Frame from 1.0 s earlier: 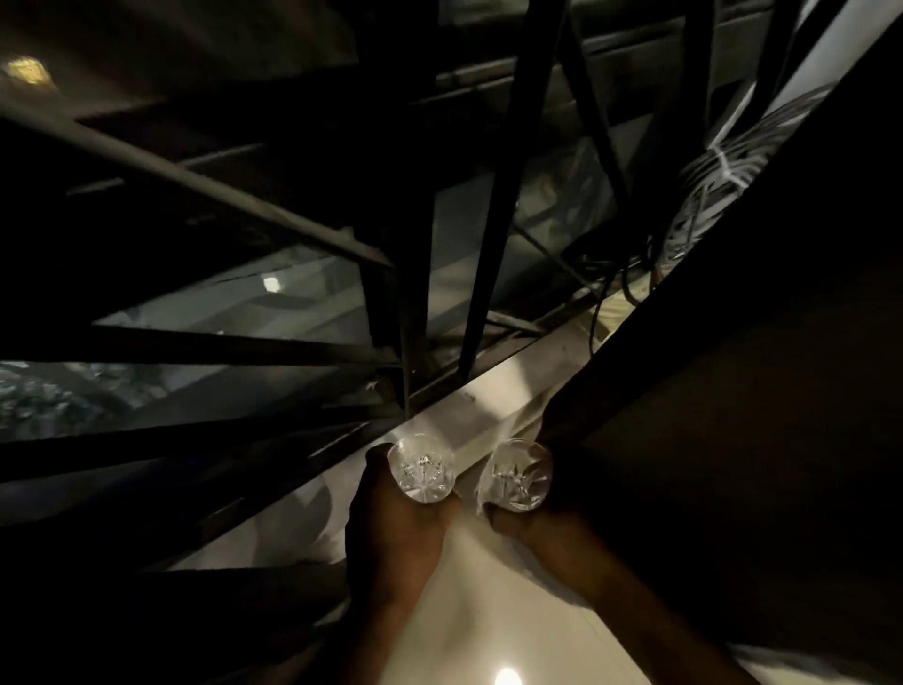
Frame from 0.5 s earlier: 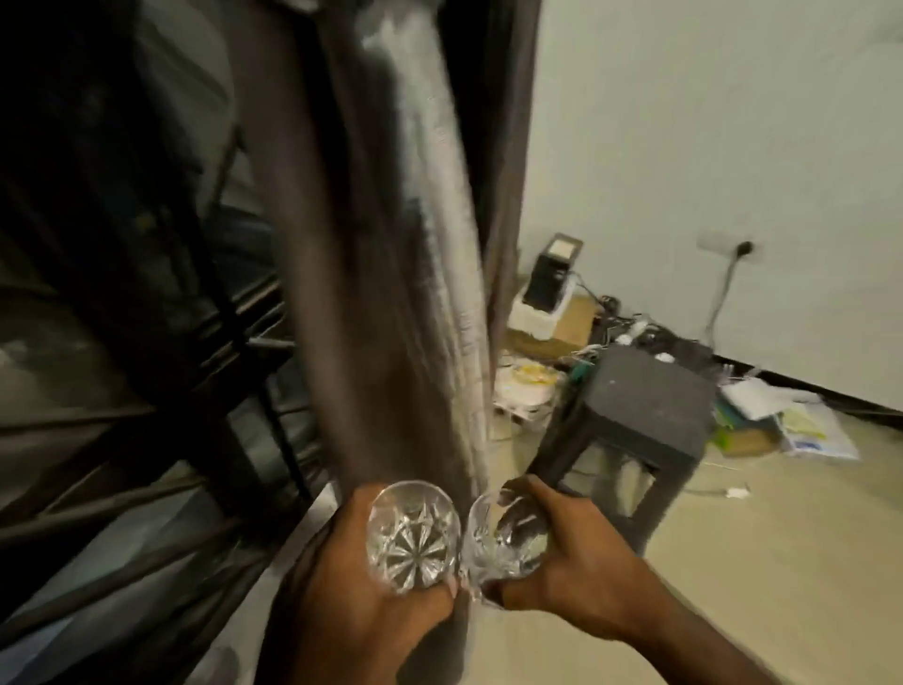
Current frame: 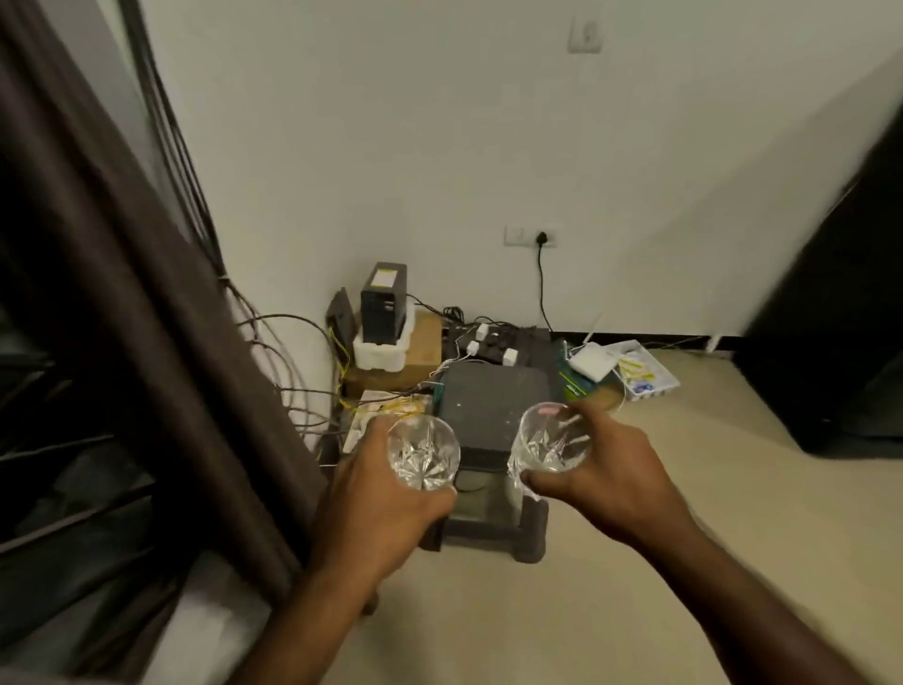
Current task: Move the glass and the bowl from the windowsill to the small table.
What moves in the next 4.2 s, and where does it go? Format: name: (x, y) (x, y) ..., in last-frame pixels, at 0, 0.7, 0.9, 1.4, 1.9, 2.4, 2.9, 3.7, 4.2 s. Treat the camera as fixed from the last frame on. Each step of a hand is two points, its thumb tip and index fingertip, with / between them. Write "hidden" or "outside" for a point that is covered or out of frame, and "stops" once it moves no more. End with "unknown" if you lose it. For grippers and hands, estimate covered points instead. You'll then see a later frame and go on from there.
clear cut-pattern drinking glass: (422, 453) (475, 363) (477, 367) stops
clear cut-pattern drinking glass: (549, 443) (523, 363) (526, 370) stops
left hand: (455, 495)/(414, 426) (488, 376)/(468, 357) (490, 380)/(471, 361) (487, 383)/(452, 349) (446, 373)/(445, 336) unknown
right hand: (522, 485)/(550, 413) (512, 376)/(530, 357) (512, 380)/(532, 364) (509, 370)/(537, 342) (501, 345)/(503, 333) outside outside outside outside

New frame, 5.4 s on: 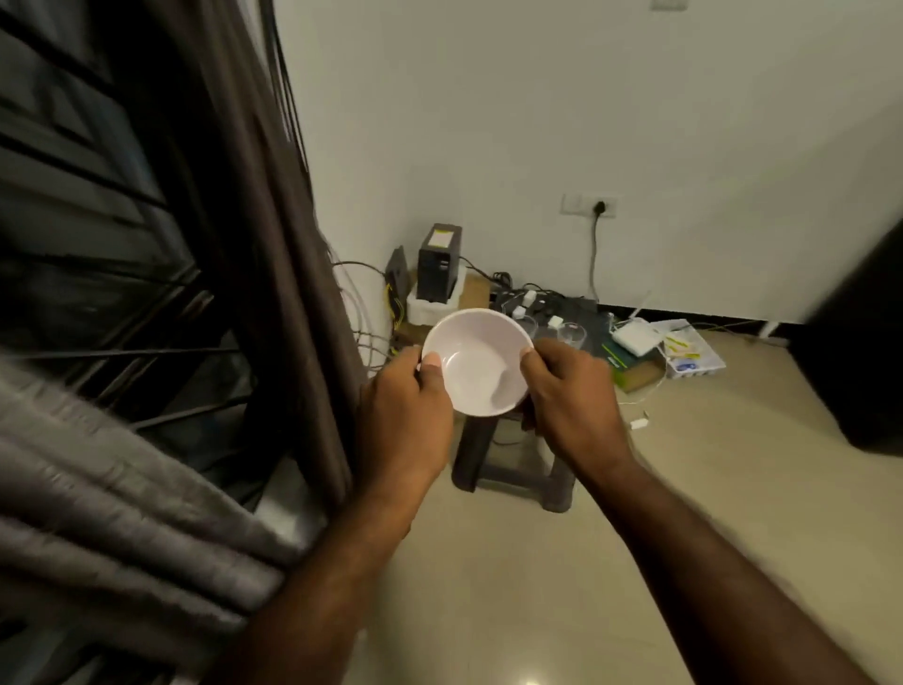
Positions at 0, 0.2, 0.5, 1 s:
small white bowl: (478, 362) (532, 335) (553, 344) (549, 369)
left hand: (427, 348)/(442, 360) (496, 322)/(504, 330) (532, 334)/(531, 342) (533, 361)/(531, 372)
right hand: (529, 350)/(511, 378) (576, 327)/(559, 350) (579, 340)/(569, 353) (566, 363)/(563, 372)

